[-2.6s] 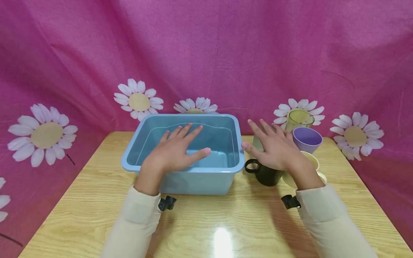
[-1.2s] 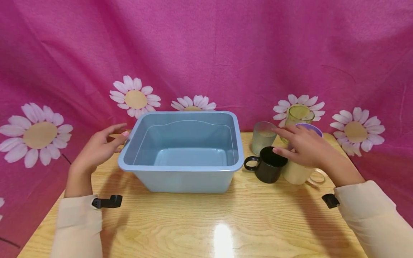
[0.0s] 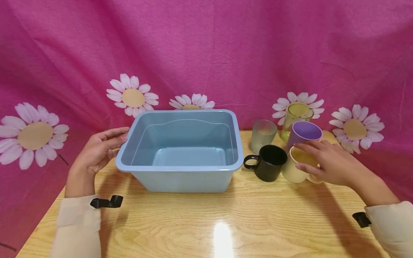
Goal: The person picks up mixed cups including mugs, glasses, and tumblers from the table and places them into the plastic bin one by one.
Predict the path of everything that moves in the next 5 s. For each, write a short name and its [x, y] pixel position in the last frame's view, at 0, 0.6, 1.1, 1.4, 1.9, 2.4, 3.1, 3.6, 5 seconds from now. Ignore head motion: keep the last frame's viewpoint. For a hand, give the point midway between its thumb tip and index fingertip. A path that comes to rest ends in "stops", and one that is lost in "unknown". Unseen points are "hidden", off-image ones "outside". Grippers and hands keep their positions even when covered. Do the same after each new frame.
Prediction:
cream yellow mug: [299, 165] [299, 165] [299, 165] [297, 166] [299, 168] [300, 169] [306, 158] [305, 137] [232, 113]
right hand: [294, 157] [293, 160] [290, 160] [289, 161] [294, 162] [295, 163] [301, 154] [300, 133] [230, 111]

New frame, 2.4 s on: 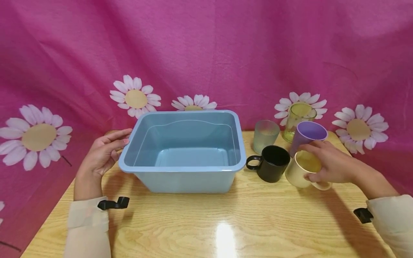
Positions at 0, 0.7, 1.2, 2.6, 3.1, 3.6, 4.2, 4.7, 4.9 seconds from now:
cream yellow mug: [303, 169] [309, 158] [308, 138] [236, 113] [218, 127] [207, 137] [206, 147] [206, 153] [206, 155]
right hand: [298, 163] [304, 154] [303, 133] [233, 111] [216, 127] [205, 135] [205, 146] [206, 152] [205, 155]

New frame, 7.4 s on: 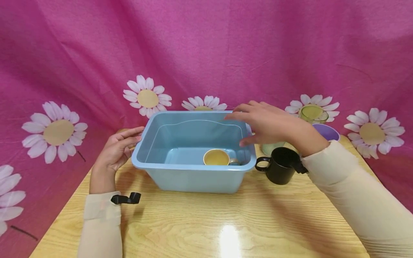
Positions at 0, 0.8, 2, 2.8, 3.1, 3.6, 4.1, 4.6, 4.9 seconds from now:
black mug: [282, 166] [282, 166] [282, 166] [281, 167] [282, 167] [285, 164] [290, 152] [291, 127] [282, 115]
right hand: [235, 133] [271, 143] [275, 160] [275, 160] [276, 161] [279, 158] [284, 147] [285, 124] [277, 114]

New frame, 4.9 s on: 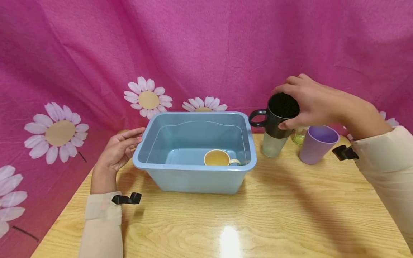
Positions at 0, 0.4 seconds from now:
black mug: [281, 115] [260, 108]
right hand: [276, 114] [256, 107]

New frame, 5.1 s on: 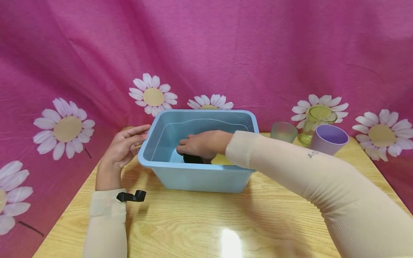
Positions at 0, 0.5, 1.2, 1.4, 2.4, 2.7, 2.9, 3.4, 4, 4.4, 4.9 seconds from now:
right hand: [194, 159] [194, 159] [194, 148] [195, 144] [242, 124] [259, 119] [268, 120] [276, 127] [273, 133] stops

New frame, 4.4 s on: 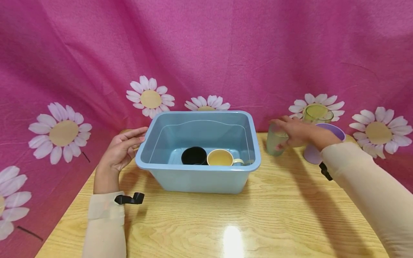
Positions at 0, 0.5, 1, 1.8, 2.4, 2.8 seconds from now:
frosted glass tumbler: [277, 139] [275, 140] [277, 140] [283, 130] [290, 121] [298, 111]
right hand: [272, 136] [272, 133] [273, 133] [277, 122] [277, 113] [278, 104]

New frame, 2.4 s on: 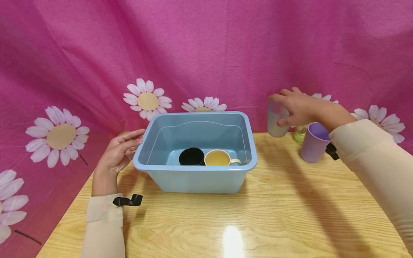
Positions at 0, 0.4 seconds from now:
frosted glass tumbler: [278, 118] [280, 107]
right hand: [273, 113] [274, 104]

